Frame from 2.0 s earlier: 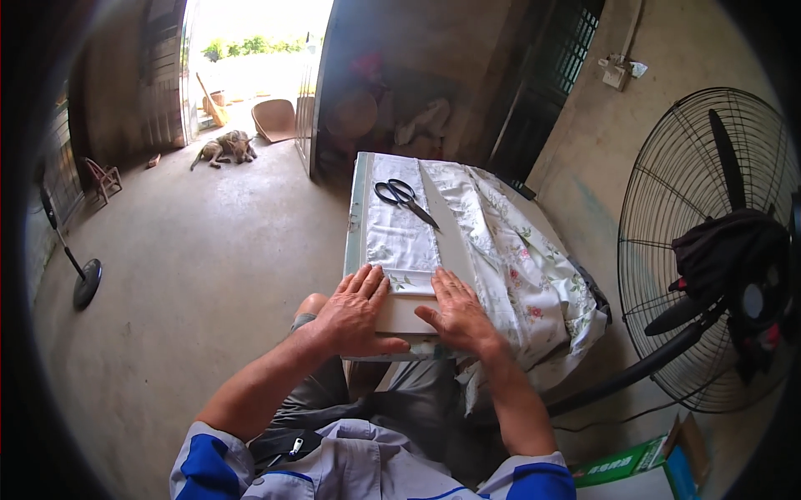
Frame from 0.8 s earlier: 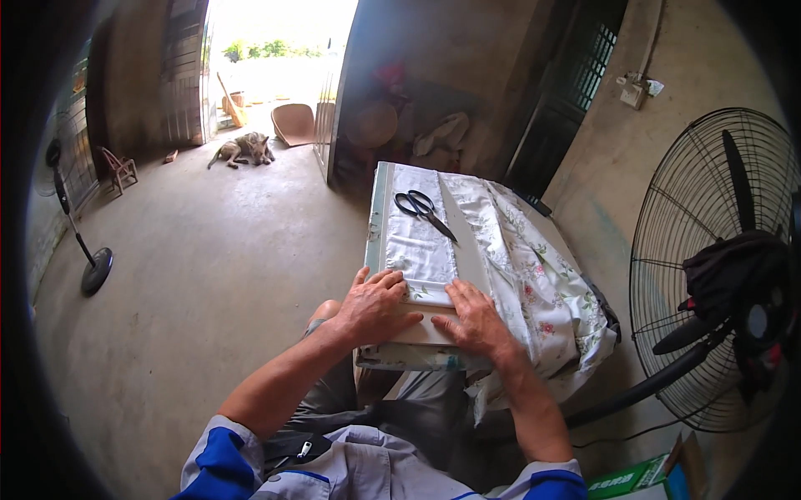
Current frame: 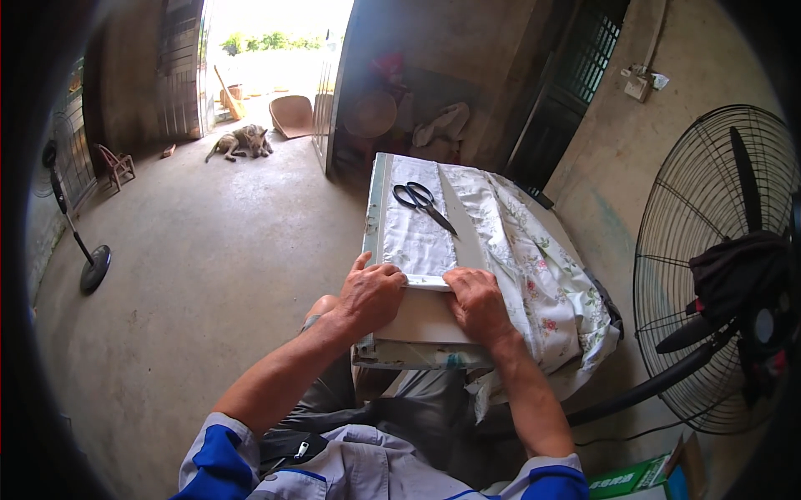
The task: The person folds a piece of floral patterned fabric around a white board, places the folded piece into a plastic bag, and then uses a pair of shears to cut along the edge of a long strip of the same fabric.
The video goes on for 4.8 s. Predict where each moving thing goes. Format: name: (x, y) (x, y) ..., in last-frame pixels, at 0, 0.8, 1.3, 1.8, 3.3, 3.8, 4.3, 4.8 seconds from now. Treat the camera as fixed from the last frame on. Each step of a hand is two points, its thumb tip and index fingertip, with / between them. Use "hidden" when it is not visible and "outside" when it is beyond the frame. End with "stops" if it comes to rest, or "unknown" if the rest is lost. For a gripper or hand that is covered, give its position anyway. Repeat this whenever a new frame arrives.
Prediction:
left hand: (397, 289)/(399, 283) (388, 301)/(390, 284) (387, 289)/(379, 266) (388, 288)/(378, 264) (454, 315)/(452, 287) (437, 316)/(409, 271) (410, 333)/(401, 275) (419, 343)/(400, 273)
right hand: (453, 292)/(450, 282) (464, 302)/(465, 288) (459, 295)/(470, 274) (456, 293)/(474, 273) (428, 325)/(442, 282) (432, 313)/(448, 278) (388, 328)/(406, 286) (424, 341)/(449, 295)

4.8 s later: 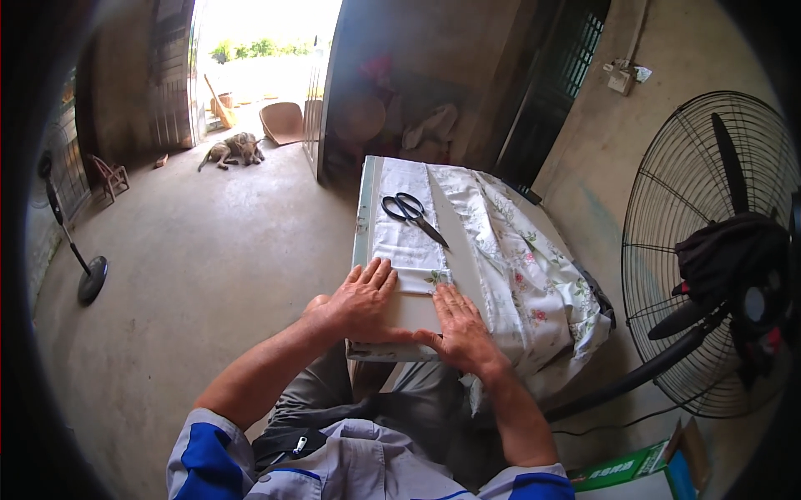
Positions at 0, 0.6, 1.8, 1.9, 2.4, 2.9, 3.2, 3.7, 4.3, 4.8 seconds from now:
left hand: (410, 337)/(390, 271) (417, 358)/(406, 290) (392, 291)/(391, 283) (391, 289)/(390, 286) (393, 314)/(392, 310) (374, 304)/(376, 290) (376, 292)/(373, 275) (377, 286)/(367, 260) (379, 284)/(370, 258) (377, 289)/(377, 284)
right hand: (415, 335)/(438, 291) (424, 328)/(438, 291) (439, 290)/(437, 282) (441, 293)/(440, 284) (446, 317)/(443, 302) (456, 304)/(451, 286) (452, 293)/(457, 275) (447, 289)/(461, 268) (444, 290)/(459, 271) (371, 309)/(387, 269)

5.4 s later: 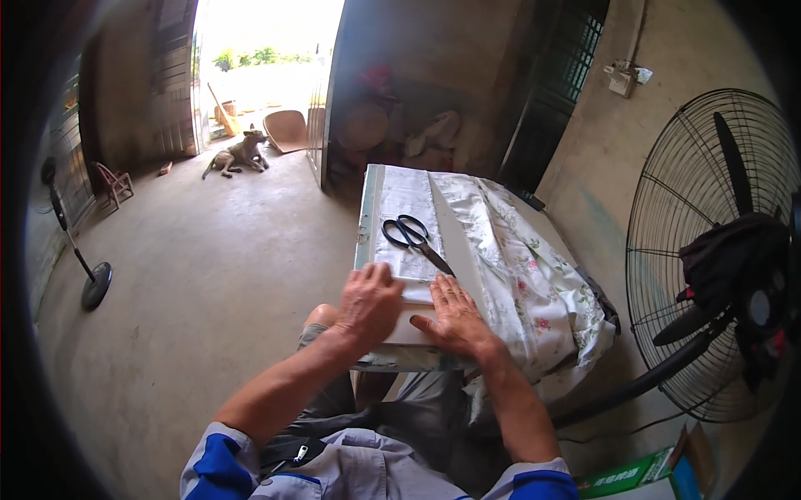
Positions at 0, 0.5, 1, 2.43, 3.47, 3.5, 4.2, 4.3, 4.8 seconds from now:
long floral fabric strip with folded end: (407, 257) (408, 259) (406, 256) (407, 239) (407, 239) (408, 240) (408, 248) (407, 250) (408, 257)
black shears: (416, 241) (416, 241) (416, 241) (412, 183) (403, 184) stops
left hand: (398, 299)/(396, 291) (431, 325)/(403, 279) (412, 339)/(391, 282) (426, 362)/(413, 304) (416, 330)/(403, 289) (415, 327)/(402, 288) (388, 307)/(390, 303) (389, 315)/(391, 308) (384, 323)/(387, 310)
right hand: (411, 319)/(435, 282) (422, 319)/(435, 280) (395, 323)/(405, 288) (432, 194)/(431, 192) (438, 304)/(436, 292) (438, 304)/(436, 293) (453, 306)/(445, 295) (455, 313)/(446, 300) (456, 325)/(450, 311)

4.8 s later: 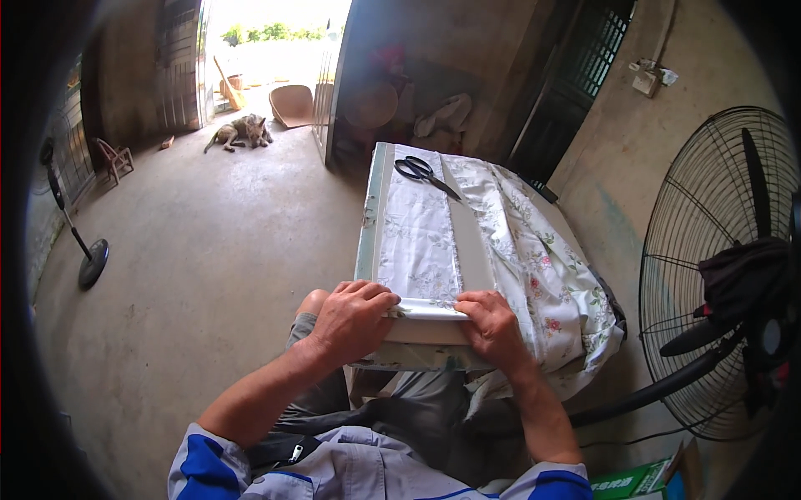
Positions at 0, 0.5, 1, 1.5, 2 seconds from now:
left hand: (388, 316)/(392, 303) (385, 298)/(384, 276) (388, 288)/(376, 258) (387, 286)/(371, 254) (387, 287)/(369, 260)
right hand: (464, 321)/(459, 307) (464, 300)/(471, 279) (458, 295)/(475, 270) (455, 293)/(471, 271) (406, 303)/(421, 270)

